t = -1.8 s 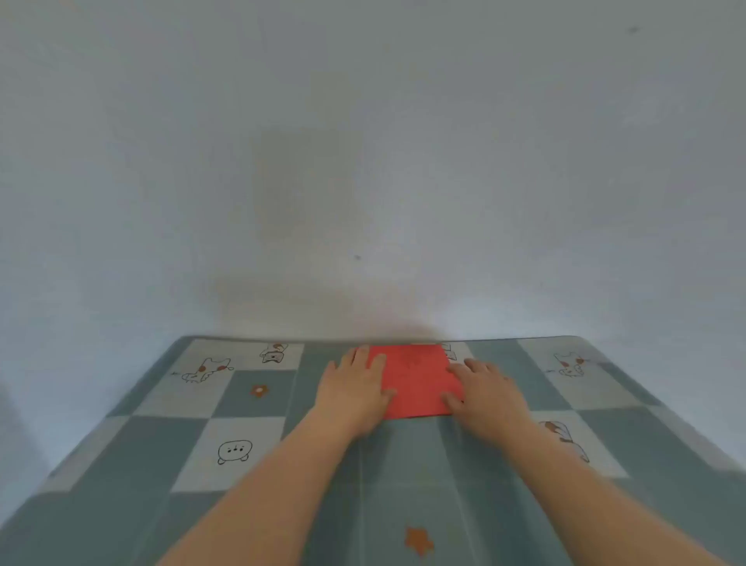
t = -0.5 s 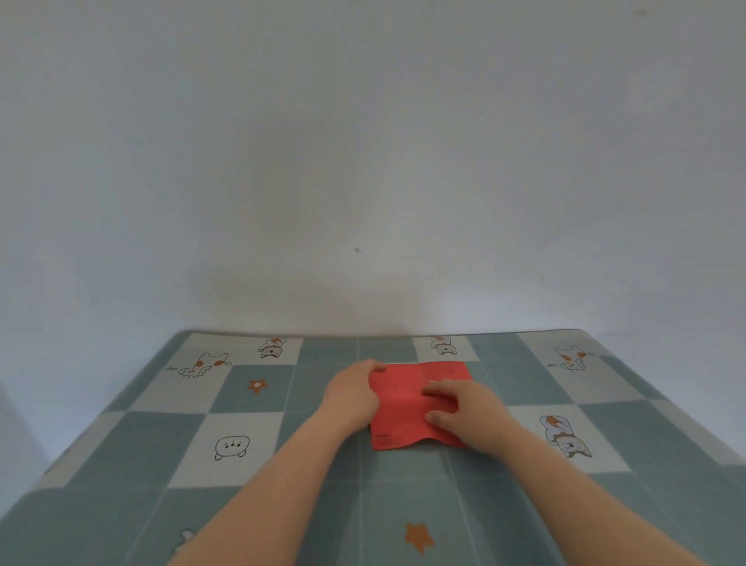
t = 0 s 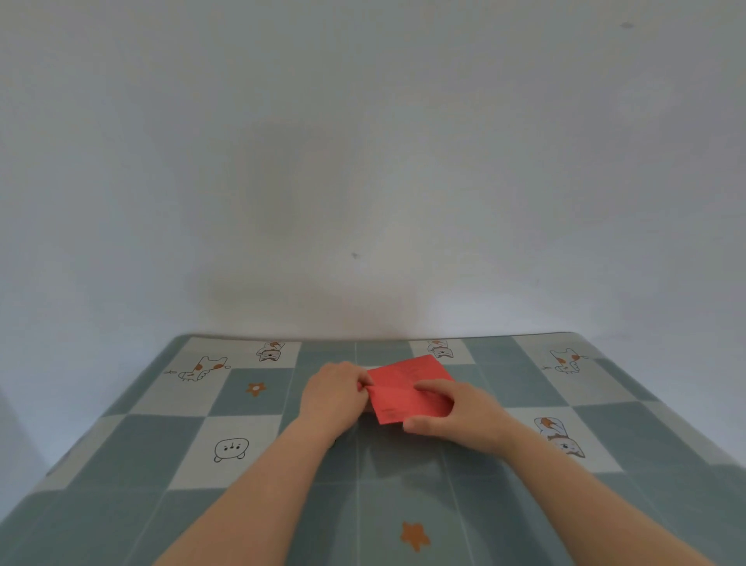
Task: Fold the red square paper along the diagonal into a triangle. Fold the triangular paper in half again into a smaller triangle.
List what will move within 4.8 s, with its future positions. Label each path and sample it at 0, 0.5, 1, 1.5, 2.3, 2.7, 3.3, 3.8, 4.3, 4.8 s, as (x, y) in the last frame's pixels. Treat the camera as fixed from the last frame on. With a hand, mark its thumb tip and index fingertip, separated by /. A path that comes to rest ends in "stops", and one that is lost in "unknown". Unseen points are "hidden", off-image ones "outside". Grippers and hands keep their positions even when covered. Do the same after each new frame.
red paper: (408, 389) (407, 388) (408, 401) (417, 398) (429, 408) (430, 406) (428, 416) (428, 418) (429, 416) (433, 412)
left hand: (358, 386)/(377, 383) (387, 418)/(386, 419) (409, 404)/(381, 366) (403, 413)/(402, 404) (409, 412)/(407, 407) (408, 402)/(403, 406) (416, 396)/(411, 391) (417, 380)/(416, 387) (423, 387)/(419, 388) (425, 416)/(417, 411)
right hand: (402, 428)/(412, 381) (423, 420)/(436, 426) (429, 405)/(438, 413) (441, 414)/(437, 402) (452, 422)/(444, 398) (452, 435)/(448, 421) (442, 398)/(445, 398) (439, 397)/(439, 396) (437, 400)/(435, 395) (437, 390)/(437, 393)

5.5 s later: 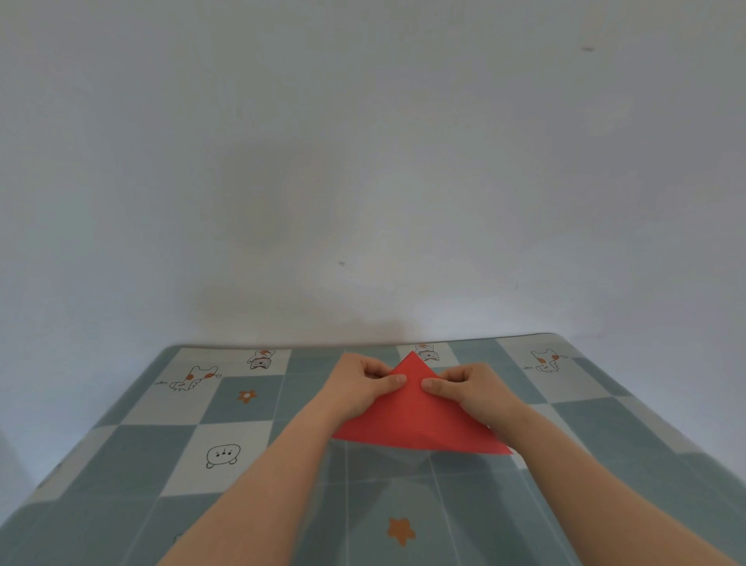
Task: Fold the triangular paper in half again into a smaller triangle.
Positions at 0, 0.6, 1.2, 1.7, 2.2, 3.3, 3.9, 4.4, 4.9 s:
red paper: (415, 412) (395, 376) (406, 364) (398, 366) (394, 368) (402, 355) (403, 341) (399, 333) (392, 337)
left hand: (406, 377)/(404, 381) (374, 350)/(375, 355) (380, 341)/(382, 347) (374, 342)/(373, 346) (375, 345)/(376, 352) (380, 335)/(378, 341) (394, 354)/(388, 344) (392, 347)/(385, 341) (384, 350)/(374, 340)
right hand: (420, 383)/(418, 389) (435, 385)/(438, 387) (405, 387)/(408, 380) (432, 361)/(430, 363) (464, 348)/(455, 359) (411, 372)/(407, 376) (400, 379)/(396, 390) (391, 407)/(388, 412) (408, 391)/(404, 395)

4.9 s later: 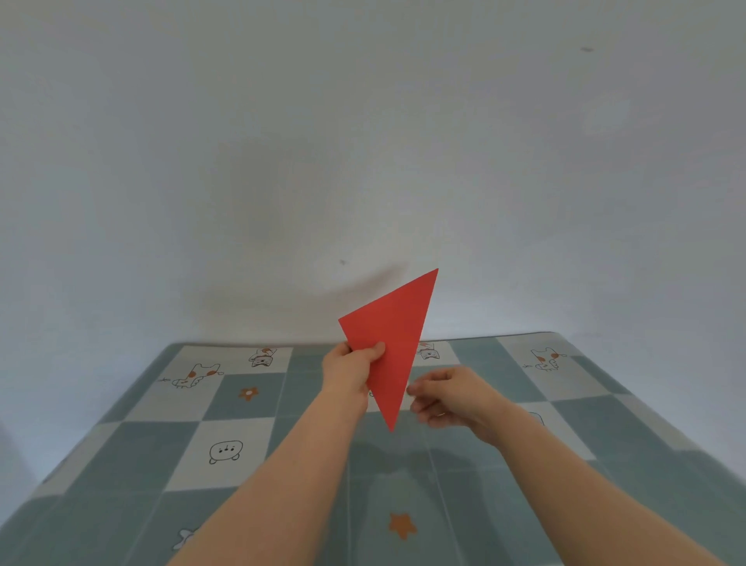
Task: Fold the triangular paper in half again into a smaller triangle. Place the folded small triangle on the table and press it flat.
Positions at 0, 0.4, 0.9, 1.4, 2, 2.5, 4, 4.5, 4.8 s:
red paper: (393, 335) (403, 338) (405, 385) (404, 401) (396, 408) (394, 369) (384, 382) stops
left hand: (385, 348)/(375, 338) (388, 354)/(376, 342) (372, 343)/(371, 350) (390, 385)/(380, 359) (393, 390)/(382, 384) (380, 393)/(390, 379) (381, 326)/(381, 319) (381, 321)/(381, 319) (377, 320)/(378, 318)
right hand: (409, 389)/(405, 393) (430, 338)/(422, 341) (425, 377)/(413, 366) (424, 398)/(412, 381) (426, 410)/(414, 395) (410, 388)/(408, 390) (404, 382)/(404, 380) (404, 389)/(404, 392) (404, 388)/(405, 392)

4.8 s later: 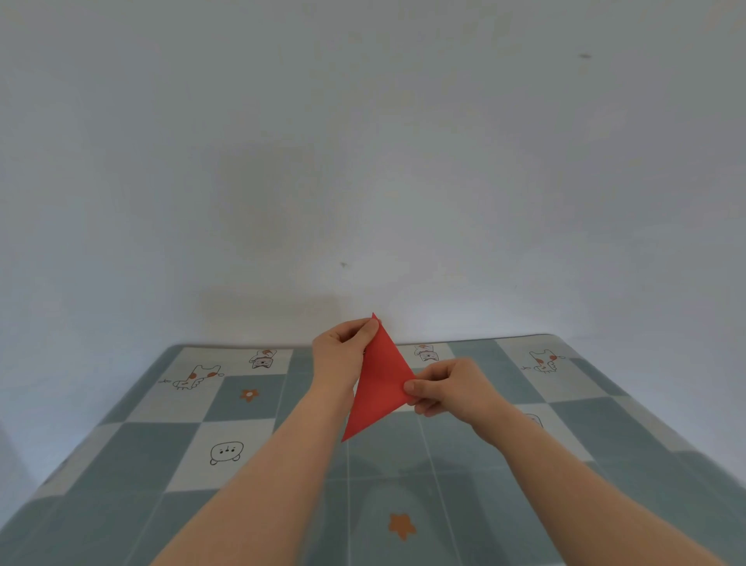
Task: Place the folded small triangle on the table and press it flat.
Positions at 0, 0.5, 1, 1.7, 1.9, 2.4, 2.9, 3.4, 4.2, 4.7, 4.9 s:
red paper: (379, 382) (384, 377) (384, 373) (388, 372) (389, 371) (404, 389) (392, 378) (401, 350) (390, 372) stops
left hand: (377, 321)/(378, 320) (377, 318)/(378, 319) (371, 320)/(372, 322) (366, 321)/(365, 322) (363, 322)/(362, 322) (392, 352)/(395, 317) (392, 340)/(391, 342) (374, 353)/(372, 354) (349, 371)/(364, 367) (363, 366)/(377, 366) (366, 368)/(375, 369)
right hand: (403, 389)/(405, 393) (403, 380)/(400, 396) (399, 372)/(395, 391) (401, 386)/(399, 398) (398, 392)/(394, 403) (424, 408)/(420, 419) (427, 394)/(424, 400) (444, 373)/(435, 379) (434, 372)/(421, 369) stops

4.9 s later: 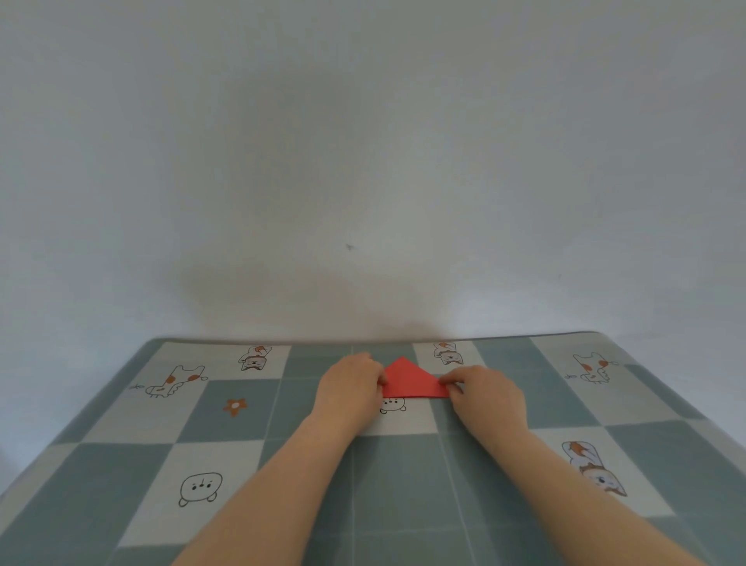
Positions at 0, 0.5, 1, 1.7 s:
left hand: (375, 375)/(386, 374) (382, 380)/(390, 376) (396, 393)/(401, 361) (386, 390)/(392, 368)
right hand: (456, 380)/(436, 374) (458, 386)/(443, 389) (436, 393)/(420, 372) (466, 389)/(456, 386)

